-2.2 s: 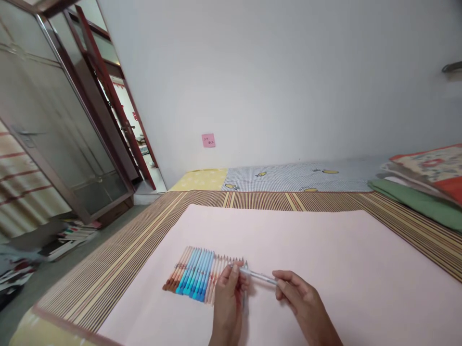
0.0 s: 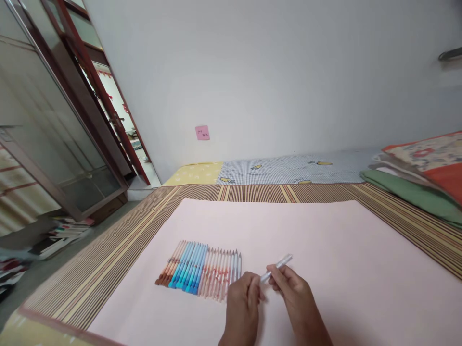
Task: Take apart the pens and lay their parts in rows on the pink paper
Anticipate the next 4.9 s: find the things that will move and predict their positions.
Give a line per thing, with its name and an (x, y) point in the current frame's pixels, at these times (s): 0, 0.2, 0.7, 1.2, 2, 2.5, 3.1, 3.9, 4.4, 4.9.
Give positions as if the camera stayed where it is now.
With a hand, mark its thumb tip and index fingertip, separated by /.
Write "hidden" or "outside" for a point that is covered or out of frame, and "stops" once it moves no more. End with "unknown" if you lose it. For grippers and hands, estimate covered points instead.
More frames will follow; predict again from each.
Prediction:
translucent grey pen (main barrel): (271, 272) (268, 274) (269, 274) (269, 273) (263, 270) (262, 269) (233, 267) (248, 271) (265, 274) (271, 275)
translucent grey pen rear barrel: hidden hidden hidden hidden hidden hidden (295, 271) (330, 266) hidden hidden
thin white pen refill: hidden hidden hidden hidden hidden hidden (255, 262) (300, 256) hidden hidden
left hand: (260, 277)/(268, 295) (266, 280)/(259, 268) (267, 281)/(260, 273) (260, 273)/(261, 289) (257, 272)/(255, 274) (250, 266)/(250, 271) (239, 262)/(237, 268) (247, 262)/(252, 274) (266, 266)/(267, 277) (272, 267)/(272, 276)
right hand: (269, 266)/(269, 277) (273, 265)/(266, 268) (274, 264)/(269, 272) (274, 265)/(269, 272) (270, 267)/(267, 269) (269, 266)/(265, 270) (277, 266)/(276, 265) (310, 253)/(305, 254) unknown

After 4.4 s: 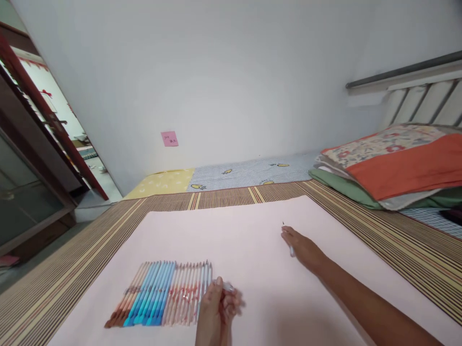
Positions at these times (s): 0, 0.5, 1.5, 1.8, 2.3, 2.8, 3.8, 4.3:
translucent grey pen (main barrel): (226, 286) (232, 286) (224, 286) (222, 284) (226, 290) (245, 284) (306, 232) (298, 227)
translucent grey pen rear barrel: hidden hidden (253, 274) (251, 284) (246, 285) (260, 290) hidden hidden
left hand: (226, 278)/(229, 289) (233, 278)/(235, 287) (224, 281)/(223, 287) (220, 280)/(220, 286) (226, 281)/(229, 291) (240, 285)/(243, 284) (241, 286)/(244, 290) (238, 284)/(242, 289)

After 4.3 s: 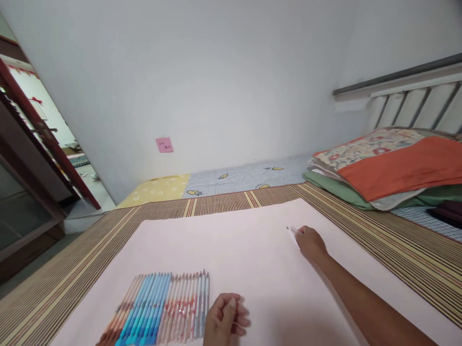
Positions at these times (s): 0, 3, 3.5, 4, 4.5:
translucent grey pen (main barrel): (295, 232) (299, 244) stops
translucent grey pen (main barrel): (207, 296) (207, 296) (217, 304) (231, 296) (224, 287)
right hand: (299, 235)/(296, 236) outside/(195, 325) (227, 330)/(221, 323) (241, 294)/(242, 305) (237, 280)/(234, 293)

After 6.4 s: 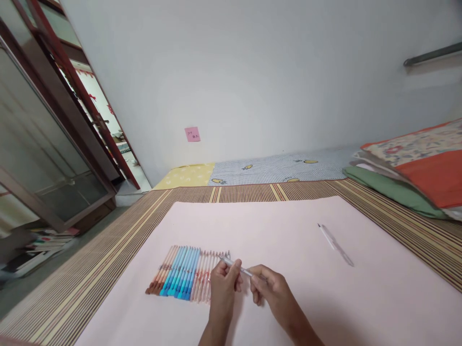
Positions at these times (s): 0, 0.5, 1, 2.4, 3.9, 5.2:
translucent grey pen (main barrel): (243, 270) (248, 271) (250, 269) (247, 268) (233, 263) (238, 266)
translucent grey pen rear barrel: hidden hidden hidden hidden (275, 271) (263, 278)
left hand: (239, 259)/(237, 273) (231, 255)/(236, 271) (231, 255)/(238, 264) (236, 258)/(237, 260) (240, 259)/(240, 260) (246, 263)/(245, 260)
right hand: (251, 273)/(249, 284) (254, 273)/(251, 275) (257, 270)/(255, 274) (258, 271)/(257, 275) (266, 262)/(263, 258) (264, 262)/(259, 266)

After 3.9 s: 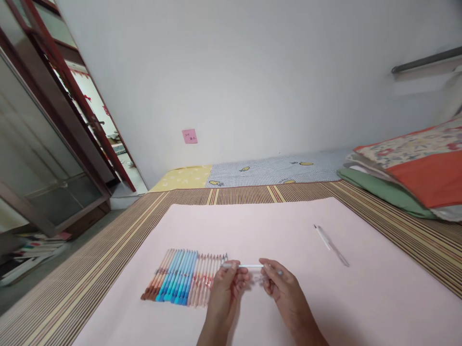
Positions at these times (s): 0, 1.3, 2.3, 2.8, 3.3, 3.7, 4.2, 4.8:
translucent grey pen (main barrel): (231, 266) (236, 269) (245, 269) (246, 267) (247, 267) (247, 266) (249, 267) (250, 263)
translucent grey pen rear barrel: (273, 273) (261, 280) (312, 270) (315, 259) (312, 255) (283, 253) (286, 254) (270, 262)
thin white pen refill: (250, 266) (252, 269) (300, 238) (310, 232) (307, 230) (303, 232) stops
left hand: (238, 262)/(238, 263) (244, 266)/(243, 263) (248, 269)/(248, 263) (249, 266)/(248, 262) (250, 266)/(249, 259) (252, 265)/(250, 262) (254, 264)/(254, 264) (256, 263)/(256, 262)
right hand: (264, 264)/(261, 261) (262, 265)/(257, 269) (309, 250)/(309, 256) (315, 242)/(316, 245) (306, 237)/(312, 244) (283, 253)/(280, 253) (286, 249)/(283, 247) (263, 261)/(266, 261)

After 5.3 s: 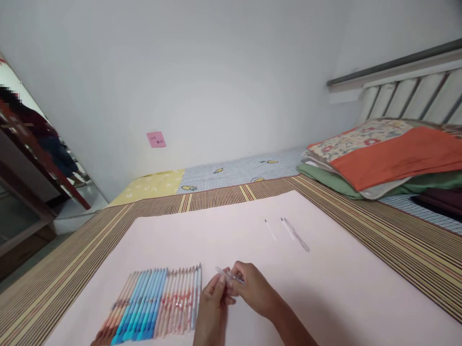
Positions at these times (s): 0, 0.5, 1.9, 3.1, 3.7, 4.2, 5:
translucent grey pen (main barrel): (225, 275) (273, 232) (274, 234) stops
translucent grey pen rear barrel: (238, 281) hidden (282, 247) (281, 252) (282, 250) (283, 249) (282, 254)
left hand: (227, 274)/(231, 270) (227, 278)/(233, 280) (225, 278)/(232, 281) (226, 282)/(230, 291) (227, 281)/(232, 290) (229, 281)/(233, 290) outside
right hand: (230, 280)/(233, 284) (277, 238)/(280, 244) (286, 250)/(286, 250) (286, 255)/(285, 258) (288, 250)/(286, 252) (286, 252)/(288, 253) (248, 261)/(247, 265)

